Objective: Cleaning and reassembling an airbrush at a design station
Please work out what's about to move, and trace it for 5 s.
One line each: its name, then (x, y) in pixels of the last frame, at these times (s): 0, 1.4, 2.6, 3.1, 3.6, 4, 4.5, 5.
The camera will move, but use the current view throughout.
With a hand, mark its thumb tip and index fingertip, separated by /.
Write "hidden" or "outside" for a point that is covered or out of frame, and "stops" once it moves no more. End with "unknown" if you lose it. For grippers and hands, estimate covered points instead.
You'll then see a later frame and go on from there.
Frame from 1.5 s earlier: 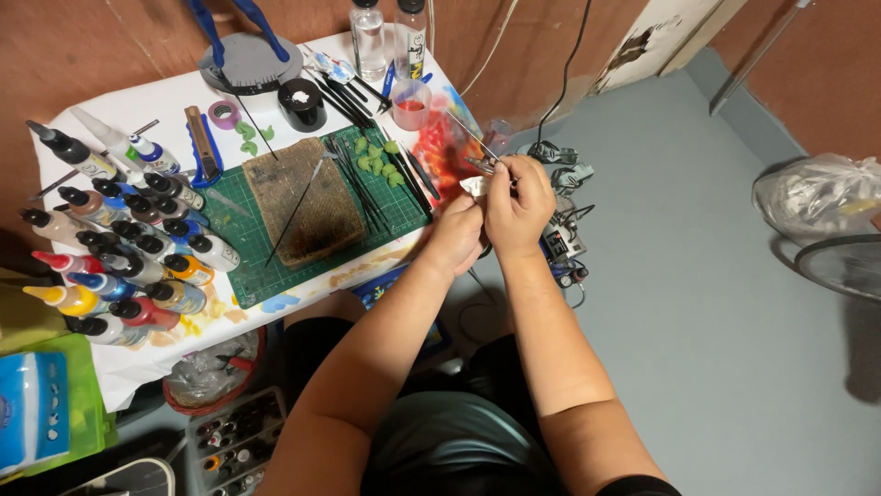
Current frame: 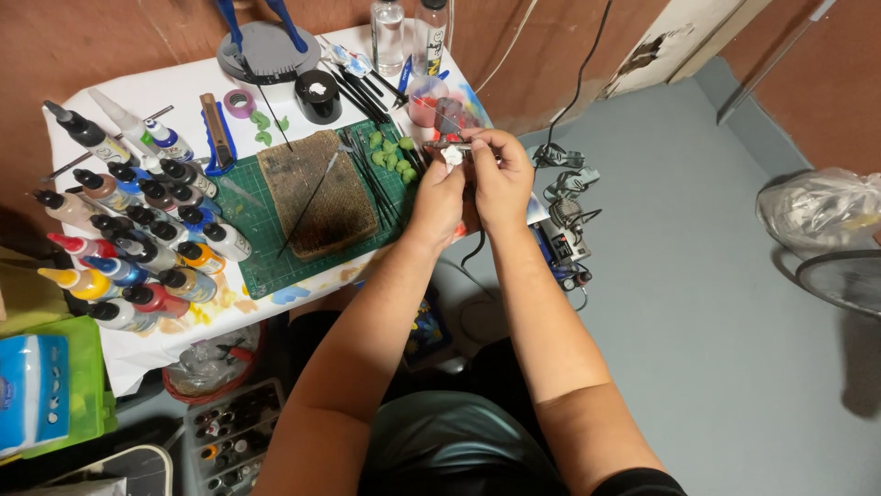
silver airbrush with paint cup: (449, 145) (433, 162) (442, 161) (456, 165) (456, 165) (456, 167) stops
crumpled white tissue: (452, 156) (428, 175) (447, 175) (458, 178) (457, 179) (456, 181) (460, 185) (460, 188)
left hand: (466, 156)/(473, 138) (449, 178)/(453, 170) (456, 181)/(464, 180) (465, 182)/(476, 180) (461, 183)/(470, 181) (464, 180)/(472, 177) (464, 185)/(472, 185) (465, 188)/(471, 189)
right hand: (478, 140)/(473, 140) (482, 174)/(484, 172) (458, 152)/(461, 155) (465, 161)/(471, 162) (470, 151)/(469, 156) (473, 148)/(471, 156) (475, 155)/(475, 163) (470, 161)/(471, 163)

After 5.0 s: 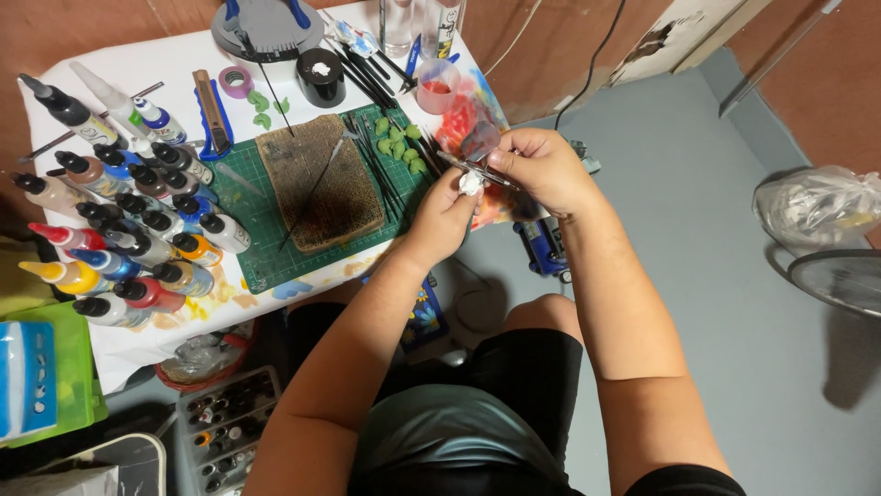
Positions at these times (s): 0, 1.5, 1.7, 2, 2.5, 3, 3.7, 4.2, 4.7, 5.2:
left hand: (475, 184)/(483, 185) (489, 171)/(494, 182) (490, 171)/(494, 180) (488, 177)/(490, 183) (488, 178)/(490, 180) (487, 176)/(491, 182) (490, 183)/(494, 184) (490, 180)/(494, 189) stops
right hand: (482, 155)/(484, 157) (492, 147)/(493, 153) (494, 145)/(496, 152) (492, 145)/(492, 157) (496, 150)/(492, 154) (486, 152)/(480, 165) (502, 153)/(504, 159) (498, 154)/(496, 160) (503, 155)/(501, 160) (504, 158)/(508, 162)

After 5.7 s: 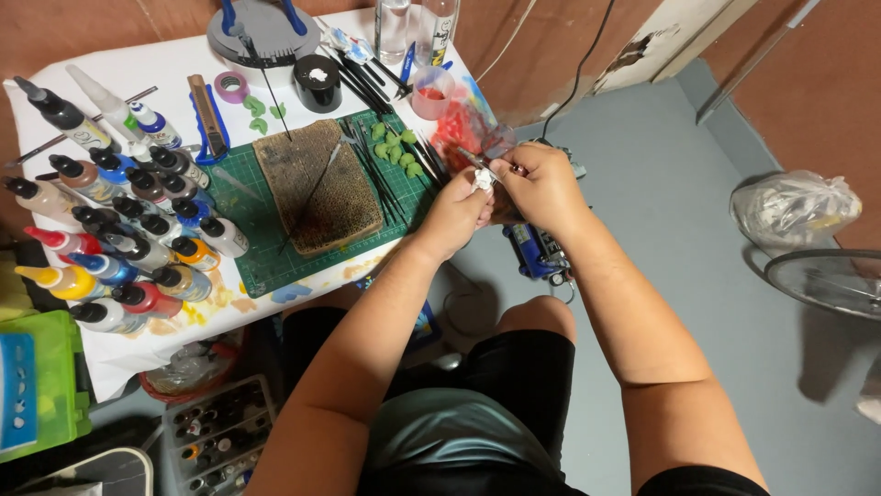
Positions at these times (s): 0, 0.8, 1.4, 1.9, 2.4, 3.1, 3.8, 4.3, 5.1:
silver airbrush with paint cup: (482, 164) (485, 166) (490, 172) (489, 169) (490, 172) (493, 173) (487, 172) (485, 168) (496, 177)
right hand: (498, 165)/(502, 169) (506, 164)/(504, 169) (506, 168)/(513, 174) (504, 163)/(506, 170) (510, 171)/(511, 178) (504, 169)/(510, 175) (500, 168)/(501, 172) (497, 163)/(500, 166) (513, 203)/(522, 199)

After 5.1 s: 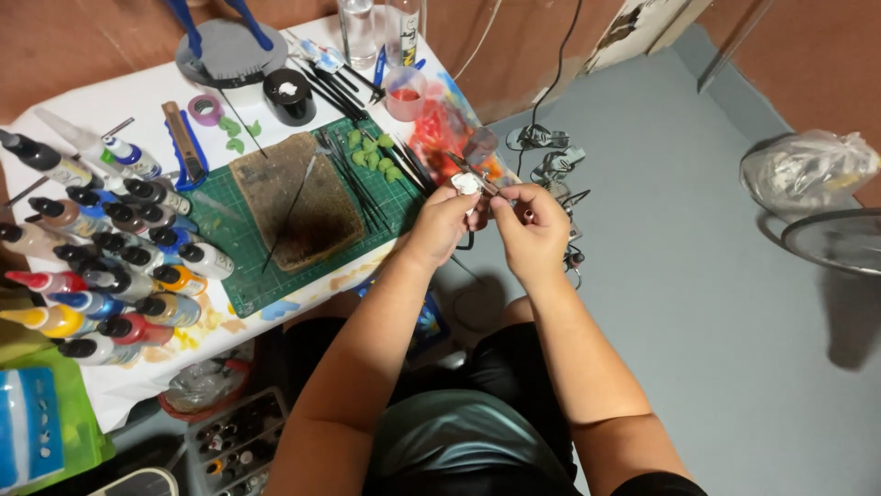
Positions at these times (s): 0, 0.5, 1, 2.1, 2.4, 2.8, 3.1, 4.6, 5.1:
silver airbrush with paint cup: (475, 174) (484, 187) (482, 188) (480, 189) (479, 188) (476, 186) (478, 185) (462, 161) (448, 157)
crumpled white tissue: (465, 183) (460, 182) (470, 198) (458, 183) (457, 183) (455, 181) (462, 190) (457, 177) (445, 177)
reddish metal airbrush tail handle: (529, 215) (520, 230) (514, 226) (511, 229) (510, 226) (511, 224) (514, 223) (516, 203) hidden
left hand: (479, 194)/(481, 192) (491, 165)/(489, 185) (485, 161)/(483, 182) (487, 178)/(485, 185) (483, 179)/(483, 186) (483, 176)/(481, 184) (480, 170)/(484, 182) (466, 169)/(475, 175) (452, 161)/(467, 178)
right hand: (494, 198)/(503, 193) (494, 206)/(505, 202) (493, 205)/(499, 205) (494, 209)/(499, 214) (493, 207)/(498, 211) (492, 202)/(498, 203) (491, 203)/(497, 203) (488, 183)/(493, 186) (537, 204)/(533, 201)

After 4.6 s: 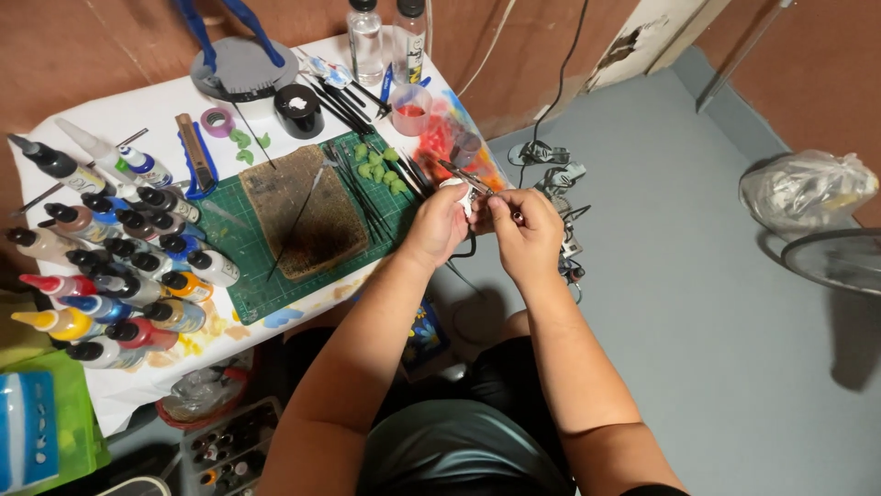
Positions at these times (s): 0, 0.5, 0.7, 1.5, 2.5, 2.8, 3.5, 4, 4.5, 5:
silver airbrush with paint cup: (465, 176) (452, 172) (458, 174) (423, 182) (419, 180) (417, 180) (422, 182) (459, 169) (473, 162) (474, 163)
crumpled white tissue: (460, 192) (448, 191) (453, 191) (416, 199) (413, 201) (412, 200) (416, 200) (452, 186) (467, 180) (466, 179)
thin airbrush needle: hidden hidden hidden hidden hidden hidden (505, 143) (527, 202) (540, 203) (525, 191)
reddish metal airbrush tail handle: (518, 218) hidden hidden hidden hidden hidden hidden (586, 226) (594, 253) (578, 244)
left hand: (469, 184)/(478, 189) (455, 176)/(470, 193) (464, 182)/(472, 192) (428, 195)/(437, 192) (418, 195)/(428, 197) (417, 194)/(425, 199) (424, 194)/(439, 192) (456, 170)/(467, 194) (472, 165)/(482, 182) (471, 163)/(482, 183)
right hand: (490, 198)/(495, 200) (538, 219)/(535, 215) (534, 232)/(529, 227) (489, 212)/(493, 208) (473, 178)/(478, 176) (461, 176)/(467, 177) (516, 175)/(510, 176) (551, 226)/(548, 207) (573, 221)/(566, 212) (560, 212)/(552, 206)

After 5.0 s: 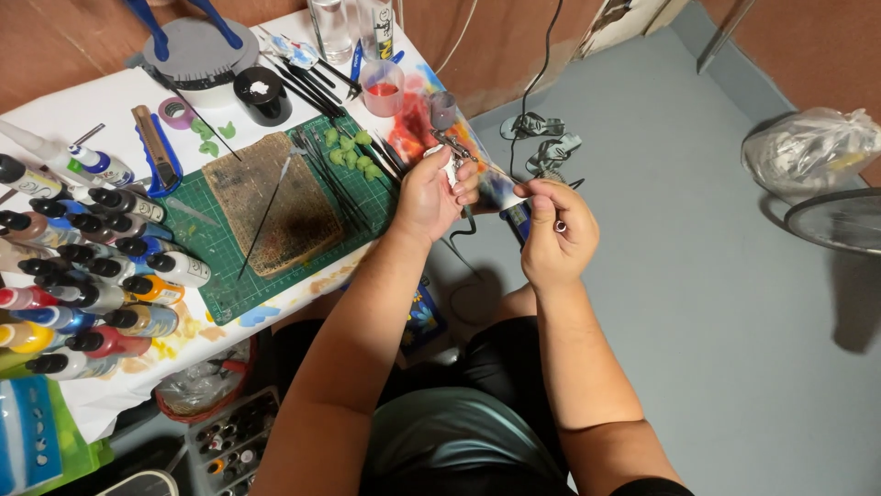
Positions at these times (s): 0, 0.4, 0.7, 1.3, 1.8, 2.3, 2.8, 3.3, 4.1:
thin airbrush needle: (501, 172) (499, 173) (500, 172) (493, 168) (489, 172) (490, 169) (483, 161) (484, 152) (491, 147)
reddish metal airbrush tail handle: (559, 226) (557, 227) (559, 227) (545, 215) (537, 216) (530, 216) (525, 198) (517, 181) (518, 168)
left hand: (447, 143)/(460, 164) (448, 144)/(461, 162) (447, 144)/(461, 163) (448, 144)/(460, 160) (450, 145)/(455, 162) (456, 150)/(456, 163) (456, 147)/(461, 157) (461, 146)/(469, 151) (467, 148)/(475, 152)
right hand: (538, 193)/(530, 186) (536, 193)/(527, 187) (539, 196)/(530, 189) (523, 181)/(516, 178) (520, 181)/(512, 178) (515, 180)/(507, 177) (504, 168)/(508, 162) (497, 156)/(496, 155) (513, 147)/(510, 159)

